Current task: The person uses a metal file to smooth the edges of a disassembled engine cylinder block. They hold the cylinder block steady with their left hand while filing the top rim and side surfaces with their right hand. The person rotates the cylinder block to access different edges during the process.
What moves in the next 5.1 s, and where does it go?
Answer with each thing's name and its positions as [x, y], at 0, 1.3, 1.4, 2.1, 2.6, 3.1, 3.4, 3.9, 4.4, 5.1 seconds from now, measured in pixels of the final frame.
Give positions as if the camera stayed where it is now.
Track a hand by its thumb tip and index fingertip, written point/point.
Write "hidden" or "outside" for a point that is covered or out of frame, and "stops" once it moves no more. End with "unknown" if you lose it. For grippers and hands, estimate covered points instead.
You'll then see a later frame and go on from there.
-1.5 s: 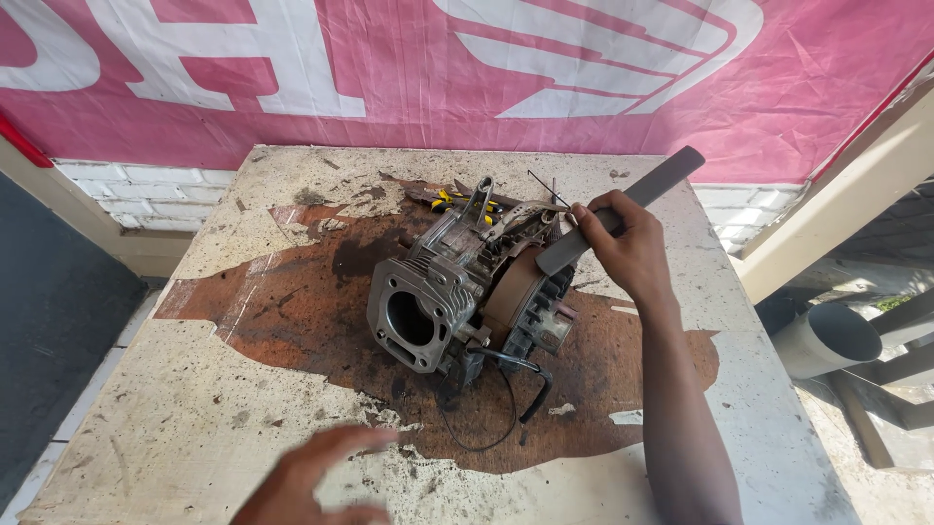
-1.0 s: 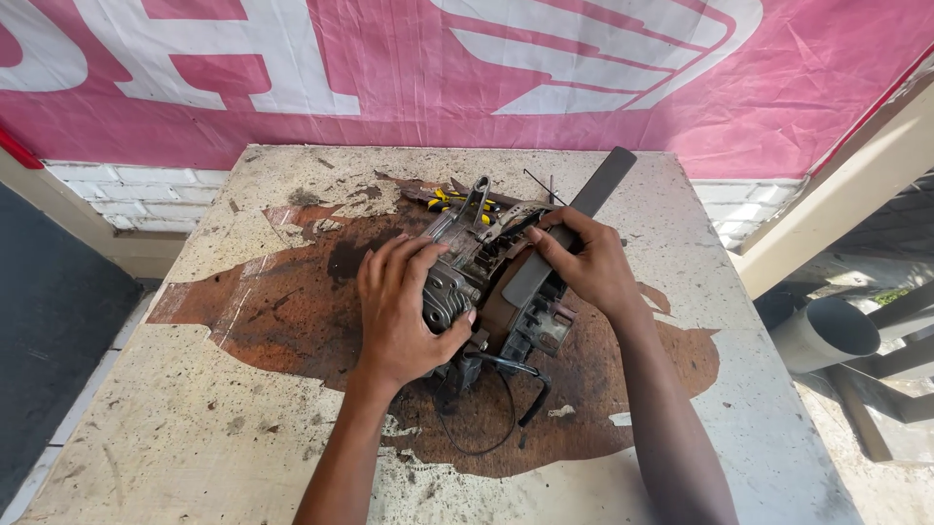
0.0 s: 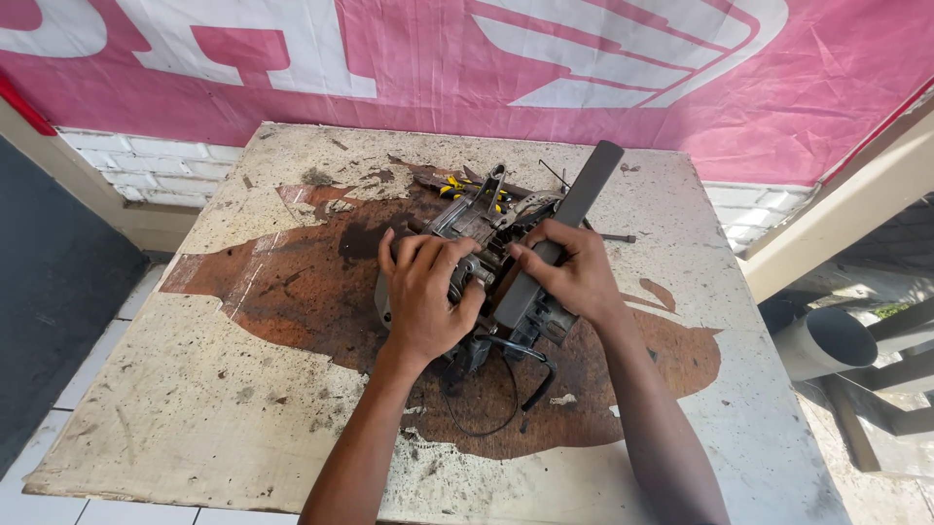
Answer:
flat gray metal file: [559, 235] [574, 226] [559, 232] [603, 217] [612, 220] [583, 234] [614, 217] [595, 226] [564, 240] [608, 214]
left hand: [474, 274]/[479, 243] [500, 283]/[484, 243] stops
right hand: [514, 254]/[527, 257] [529, 248]/[542, 221] [512, 266]/[525, 231] [549, 244]/[575, 221] [546, 248]/[578, 223] [522, 267]/[552, 241] [555, 241]/[584, 219] [531, 257]/[561, 224] [506, 282]/[529, 227] [539, 248]/[581, 185]

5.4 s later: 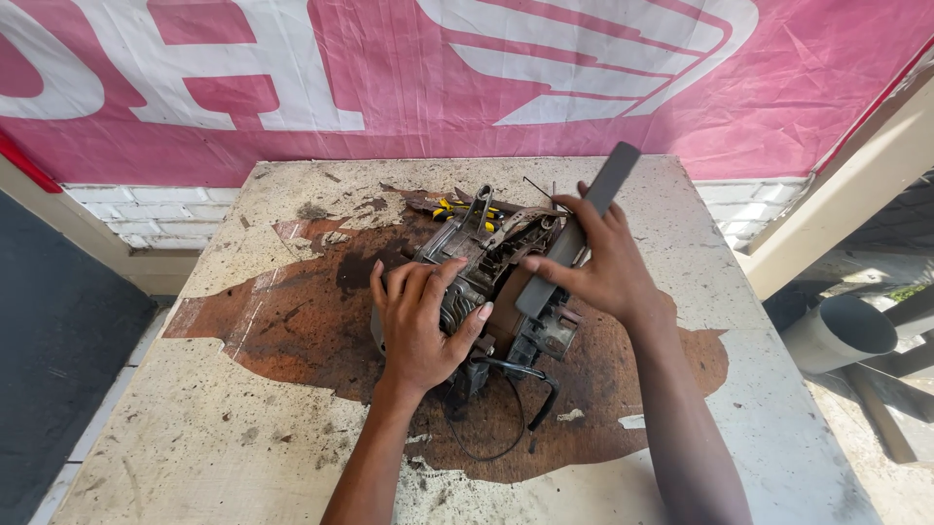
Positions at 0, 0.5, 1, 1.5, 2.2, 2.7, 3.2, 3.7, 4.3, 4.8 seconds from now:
left hand: [487, 303]/[465, 259] [487, 303]/[465, 259] [486, 304]/[466, 261] [486, 305]/[465, 260] [494, 309]/[469, 269] [477, 303]/[465, 275] [471, 299]/[465, 274] stops
right hand: [519, 267]/[551, 201] [536, 256]/[568, 205] [523, 266]/[569, 193] [524, 241]/[569, 197] [524, 241]/[559, 193] [535, 246]/[563, 197] [550, 240]/[564, 216] [551, 241]/[571, 231] [552, 245]/[572, 239] [554, 235]/[570, 228]

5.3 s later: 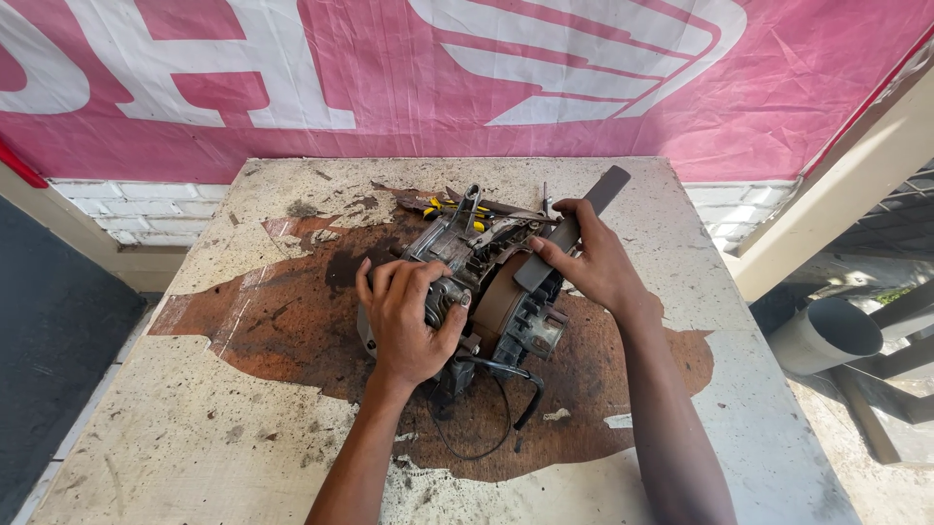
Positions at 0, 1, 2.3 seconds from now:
right hand: [534, 242]/[558, 210] [533, 249]/[572, 196] [511, 276]/[550, 223]

